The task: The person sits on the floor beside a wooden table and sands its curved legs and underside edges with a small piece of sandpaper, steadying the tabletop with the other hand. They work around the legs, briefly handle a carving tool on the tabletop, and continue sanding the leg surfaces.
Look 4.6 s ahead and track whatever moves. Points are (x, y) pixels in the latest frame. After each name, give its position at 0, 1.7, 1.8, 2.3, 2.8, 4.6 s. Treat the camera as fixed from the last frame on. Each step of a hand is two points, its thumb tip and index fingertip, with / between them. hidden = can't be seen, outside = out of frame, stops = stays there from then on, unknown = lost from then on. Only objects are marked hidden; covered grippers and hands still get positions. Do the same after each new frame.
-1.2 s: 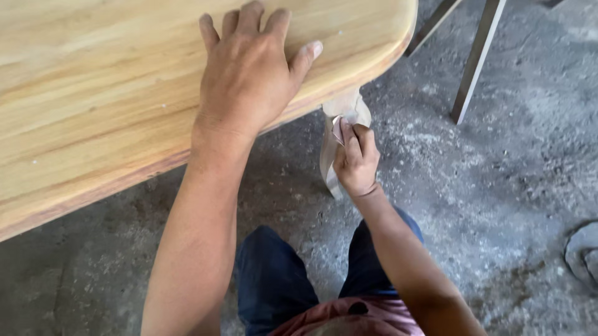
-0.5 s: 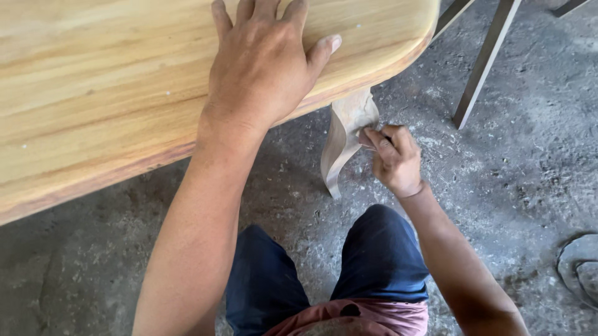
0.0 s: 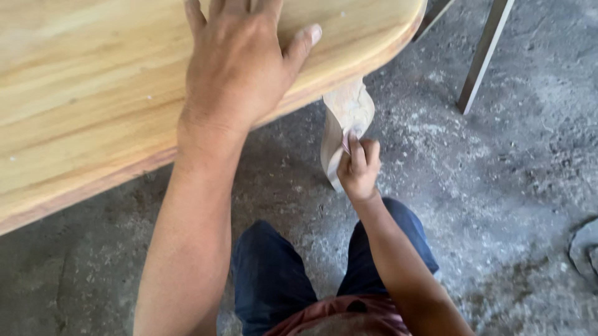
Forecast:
small folded piece of sandpaper: (349, 141) (360, 143) (355, 139) (377, 131) (374, 137) (334, 184)
left hand: (317, 35)/outside (306, 32)/(277, 21) unknown
right hand: (355, 141)/(355, 132) (369, 148)/(361, 134) (369, 146)/(361, 135) (363, 129)/(370, 126) (368, 140)/(370, 146) (331, 188)/(331, 168)

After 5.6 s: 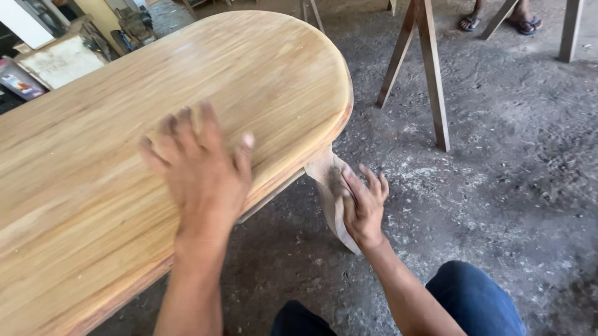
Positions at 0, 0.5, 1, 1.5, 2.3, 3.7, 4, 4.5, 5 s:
small folded piece of sandpaper: (343, 179) (335, 176) (354, 158) (348, 162) (256, 74) (271, 62) (274, 58) (272, 62) (264, 70)
left hand: (252, 138)/(213, 110) (286, 202)/(249, 152) (278, 177)/(250, 146) (267, 185)/(244, 148) (254, 101)/(207, 123) (292, 93)/(242, 84) (301, 87)/(247, 80) (297, 91)/(245, 87) (273, 96)/(215, 100)
right hand: (339, 190)/(336, 177) (345, 194)/(342, 179) (343, 157)/(349, 144) (340, 161)/(343, 146) (264, 71)/(247, 68) (277, 71)/(262, 66) (277, 70)/(262, 64) (277, 73)/(263, 66) (270, 76)/(258, 70)

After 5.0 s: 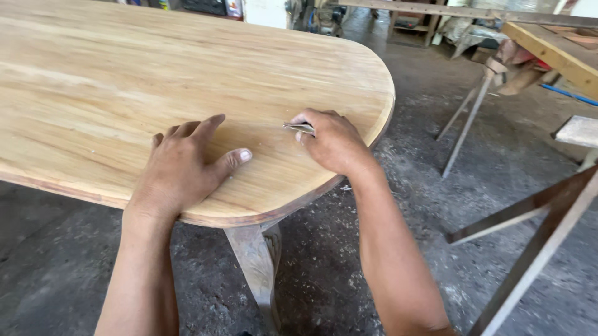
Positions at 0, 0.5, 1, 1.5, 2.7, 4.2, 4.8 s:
left hand: (253, 158)/(217, 118) (247, 155)/(206, 125) (251, 156)/(215, 118) (260, 158)/(226, 117) stops

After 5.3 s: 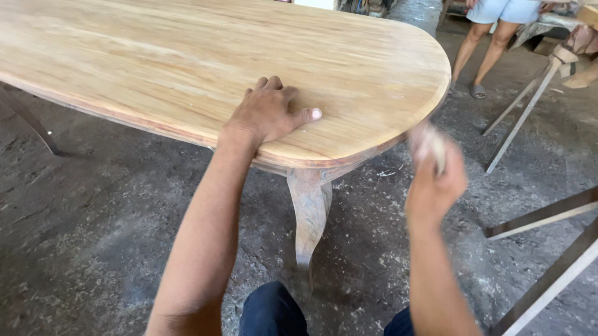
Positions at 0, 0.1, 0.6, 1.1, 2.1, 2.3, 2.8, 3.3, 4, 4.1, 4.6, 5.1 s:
small folded piece of sandpaper: (430, 147) (385, 188) (328, 191) (329, 181) (328, 183) (328, 178) (356, 186) (346, 176) stops
right hand: (414, 143)/(415, 131) (387, 185)/(390, 177) (326, 184)/(330, 175) (324, 177)/(330, 166) (331, 174)/(329, 161) (331, 174)/(329, 163) (350, 185)/(347, 178) (346, 169)/(348, 161) (345, 172)/(345, 165) stops

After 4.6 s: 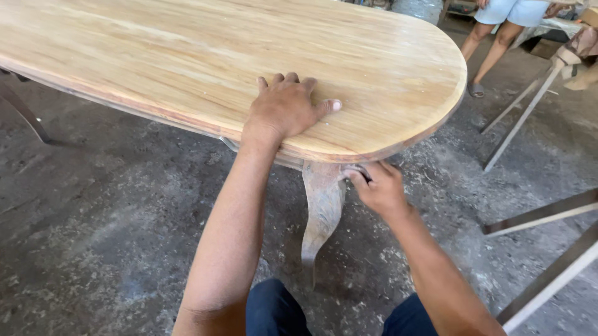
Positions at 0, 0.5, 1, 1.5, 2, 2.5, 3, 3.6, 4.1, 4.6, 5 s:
small folded piece of sandpaper: (356, 172) (357, 172) (359, 171) (358, 174) (356, 174) (358, 174) (355, 174) (368, 170) (363, 172) (352, 176) (366, 170)
right hand: (355, 169)/(359, 158) (356, 167)/(357, 161) (355, 169)/(355, 163) (352, 170)/(354, 170) stops

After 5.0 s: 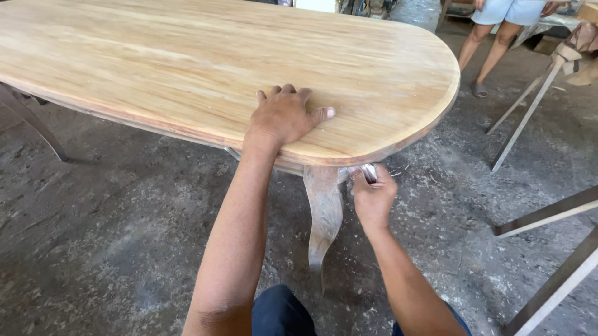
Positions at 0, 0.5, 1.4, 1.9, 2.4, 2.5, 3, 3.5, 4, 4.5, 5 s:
small folded piece of sandpaper: (366, 173) (357, 177) (342, 179) (377, 209) (422, 156) (405, 92) (354, 94) stops
right hand: (351, 174)/(353, 176) (346, 174)/(348, 174) (347, 174)/(346, 161) (373, 212)/(373, 204) (406, 153)/(412, 141) (391, 101)/(393, 87) (355, 101)/(350, 95) (352, 101)/(349, 95) stops

